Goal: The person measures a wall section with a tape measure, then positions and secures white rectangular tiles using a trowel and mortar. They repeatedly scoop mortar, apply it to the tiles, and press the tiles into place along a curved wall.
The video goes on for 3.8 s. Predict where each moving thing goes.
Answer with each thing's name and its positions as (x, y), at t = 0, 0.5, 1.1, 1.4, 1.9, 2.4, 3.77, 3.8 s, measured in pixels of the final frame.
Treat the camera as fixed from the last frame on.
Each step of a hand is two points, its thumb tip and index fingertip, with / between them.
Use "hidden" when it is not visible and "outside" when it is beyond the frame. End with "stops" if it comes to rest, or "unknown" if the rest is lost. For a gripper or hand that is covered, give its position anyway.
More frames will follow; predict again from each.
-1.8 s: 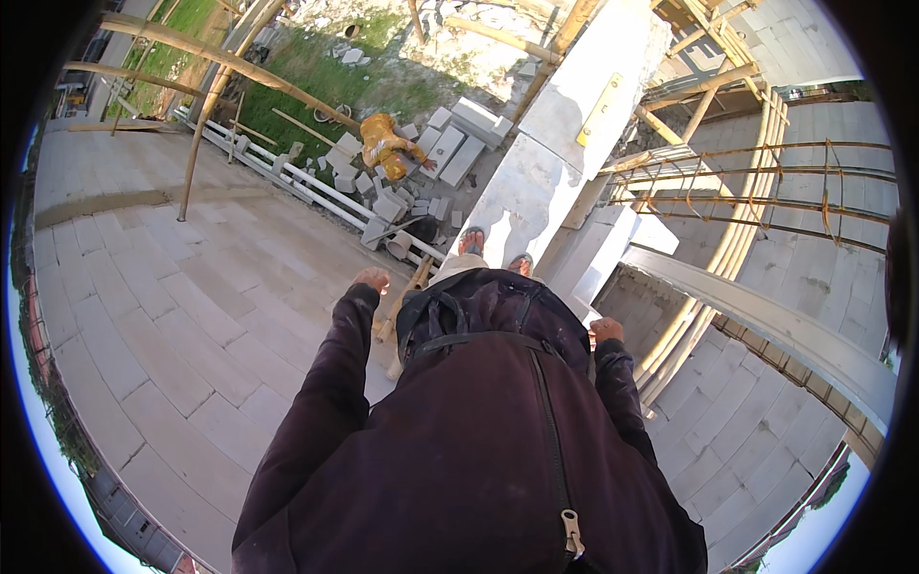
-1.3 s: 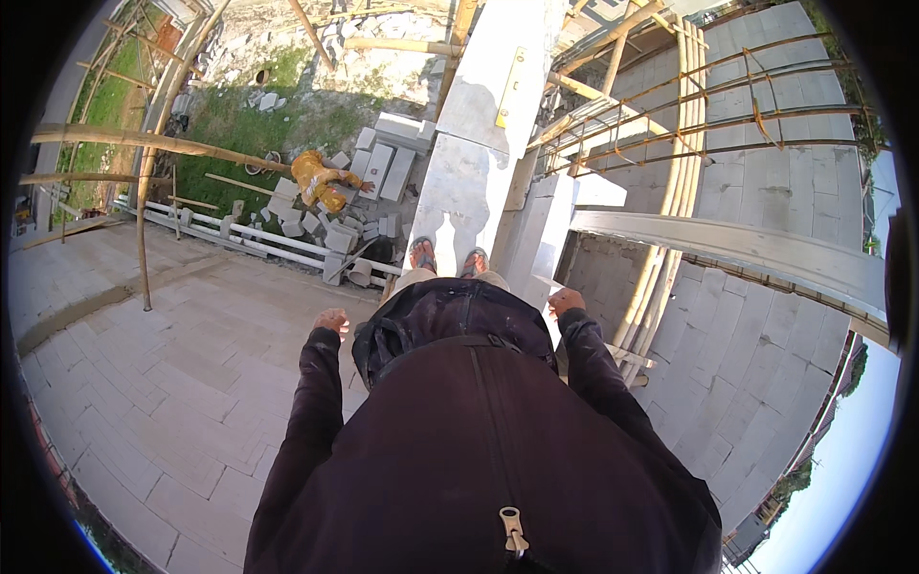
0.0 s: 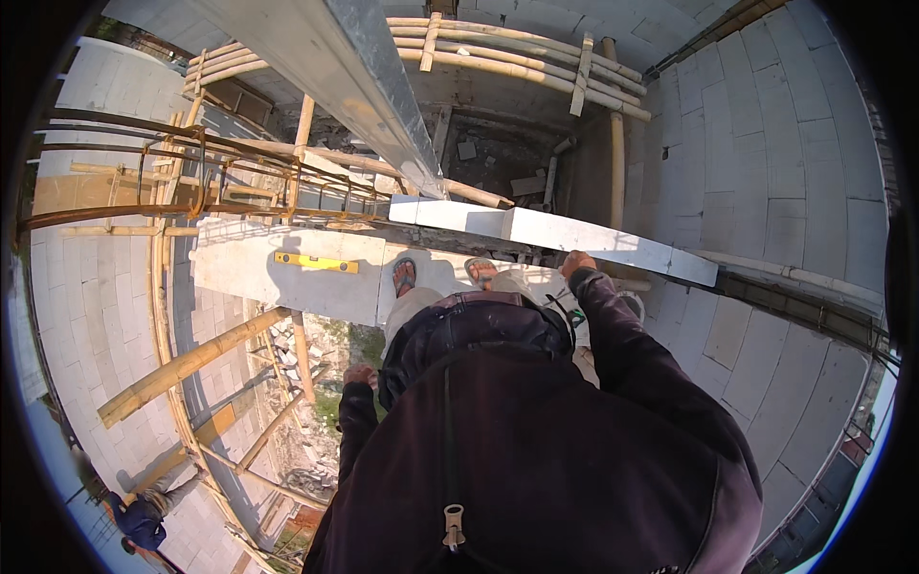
thin white string line: hidden hidden hidden hidden (432, 222) (432, 209) stops
left hand: (372, 370)/(371, 371) (298, 286)/(298, 285) (387, 222)/(377, 208) (416, 202)/(403, 180) (404, 209)/(403, 208) (408, 209)/(406, 210) (399, 217)/(400, 218) (398, 216)/(400, 217)
right hand: (560, 271)/(564, 268) (489, 346)/(491, 347) (432, 259)/(443, 247) (421, 221)/(433, 209) (430, 220)/(428, 219) (433, 206)/(431, 209) (427, 209)/(428, 210) (426, 209)/(426, 209)

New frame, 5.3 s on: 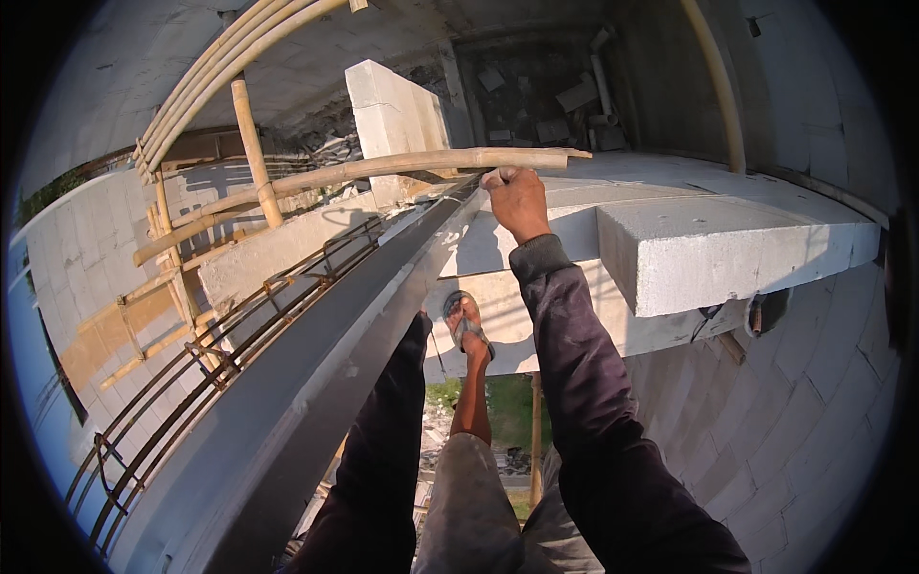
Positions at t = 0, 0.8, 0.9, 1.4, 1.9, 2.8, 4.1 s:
thin white string line: (495, 178) (562, 243) (577, 232) (534, 239) (693, 165) (866, 241) (675, 215)
left hand: (405, 262)/(398, 250) (368, 259)/(366, 255) (361, 262)/(356, 257) (318, 288)/(311, 282) (359, 316)/(376, 330) (328, 380)/(315, 398) (724, 224)/(713, 224)
right hand: (487, 179)/(489, 184) (486, 273)/(484, 267) (479, 271)/(479, 269) (538, 272)/(528, 268) (733, 169)/(725, 170) (868, 250)/(867, 243) (857, 200)/(849, 198)

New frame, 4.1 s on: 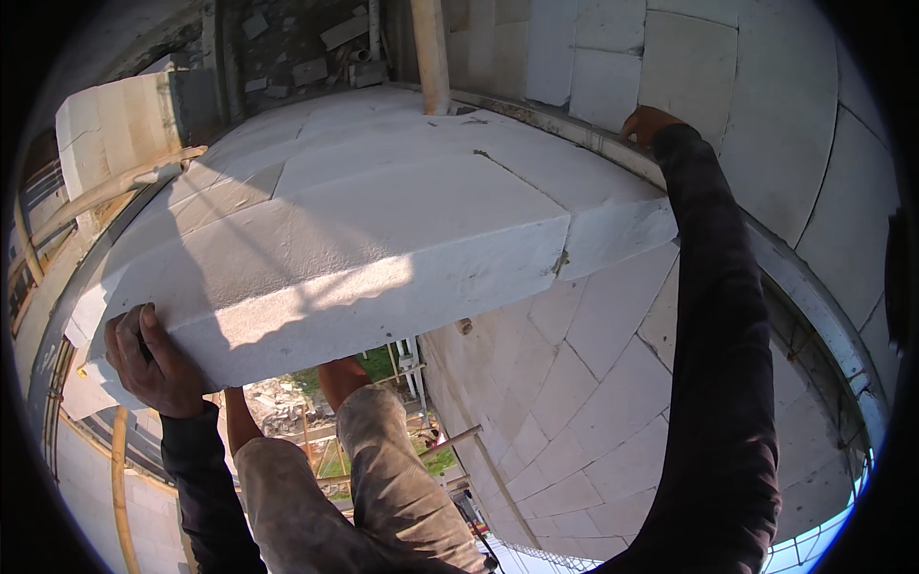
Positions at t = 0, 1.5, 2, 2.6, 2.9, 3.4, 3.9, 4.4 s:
thin white string line: (294, 194) (245, 183) (250, 241) (577, 105) (573, 113) (568, 124) (585, 130) (612, 132)
left hand: (144, 310)/(145, 306) (154, 295)/(152, 294) (214, 441)/(212, 419) (578, 99)/(573, 99) (562, 112)/(556, 108) (575, 121)/(567, 115) (589, 125)/(581, 117) (642, 139)/(638, 133)
right hand: (642, 143)/(627, 138) (625, 129)/(632, 130) (600, 234)/(603, 228) (617, 198)/(623, 200) (644, 214)/(659, 221) (729, 206)/(755, 223) (724, 200)/(745, 221) (721, 202)/(745, 211)

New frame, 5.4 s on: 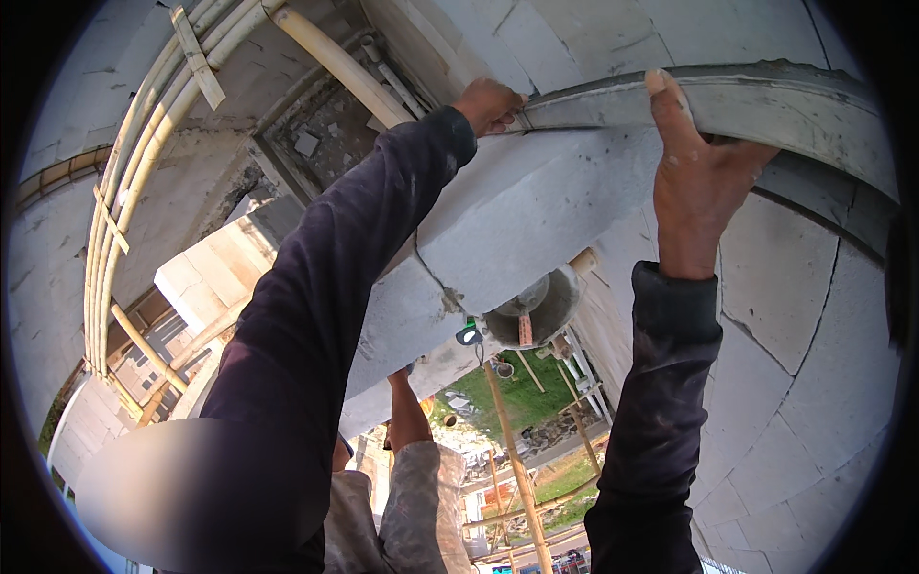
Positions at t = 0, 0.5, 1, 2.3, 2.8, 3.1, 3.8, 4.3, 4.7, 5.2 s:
thin white string line: (526, 112) (524, 115) (522, 111) (534, 91) (518, 78) (509, 72) (491, 59) (408, 114) (295, 130) (122, 230)
left hand: (524, 99)/(518, 105) (514, 122)/(517, 114) (509, 122)/(511, 111) (513, 83)/(518, 83) (523, 20)/(513, 10) (465, 7)/outside (513, 106)/(509, 107) (397, 115)/(394, 117) (205, 162)/(202, 168) (65, 275)/(74, 247)
right hand: (642, 79)/(733, 67) (635, 85)/(710, 65) (650, 81)/(737, 66) (664, 84)/(756, 67) (664, 83)/(732, 68) (655, 100)/(676, 65) (651, 89)/(730, 76) (650, 76)/(751, 81) (658, 79)/(747, 87) (487, 208)/(503, 194)

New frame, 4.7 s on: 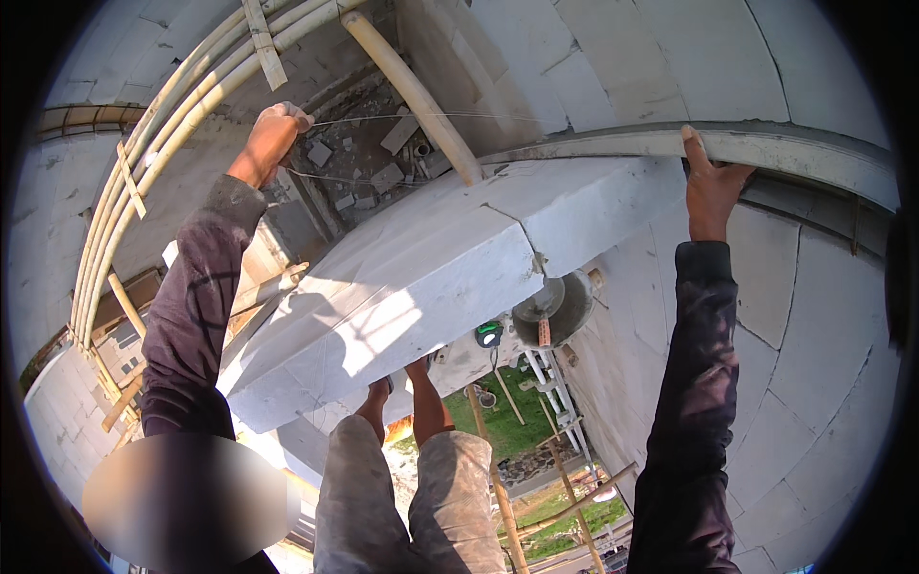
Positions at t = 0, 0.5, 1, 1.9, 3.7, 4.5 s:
thin white string line: (409, 115) (286, 122) (298, 211) (247, 246) hidden hidden
left hand: (315, 118)/(310, 123) (169, 146)/(182, 129) (159, 313)/(164, 294) (60, 409)/(68, 425) outside outside
right hand: (689, 129)/(742, 137) (575, 199)/(583, 193) (519, 120)/(497, 122) (541, 73)/(536, 61) unknown

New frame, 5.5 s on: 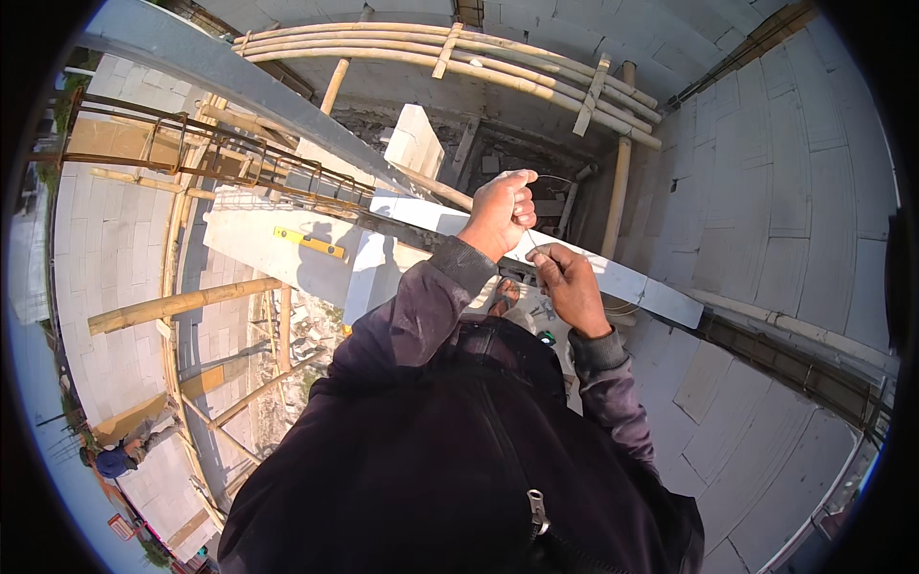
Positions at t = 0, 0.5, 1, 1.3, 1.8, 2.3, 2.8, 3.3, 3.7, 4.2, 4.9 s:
thin white string line: (534, 241) (616, 233) (702, 315) (609, 343) (528, 341) (524, 259) hidden hidden hidden hidden hidden
white rectangular block: (370, 276) (370, 276) (370, 276) (370, 276) (370, 276) (370, 276) (370, 276) (370, 276) (370, 276) (390, 237) (438, 259)
left hand: (522, 171)/(529, 174) (492, 146)/(499, 147) (339, 59)/(363, 43) (286, 61)/(308, 48) (151, 212)/(167, 194) (383, 253)/(382, 246) (397, 257)/(394, 257) (414, 337)/(399, 325) (380, 282)/(353, 260) (370, 279)/(351, 250) (362, 303)/(373, 256)
right hand: (539, 257)/(533, 258) (718, 342)/(703, 341) (784, 468)/(786, 462) (775, 444)/(779, 436) (760, 424)/(763, 418) (608, 334)/(613, 327) (499, 297)/(500, 295) (490, 300)/(494, 296) (527, 314)/(530, 317) (539, 329)/(541, 331) (531, 354)/(532, 359)

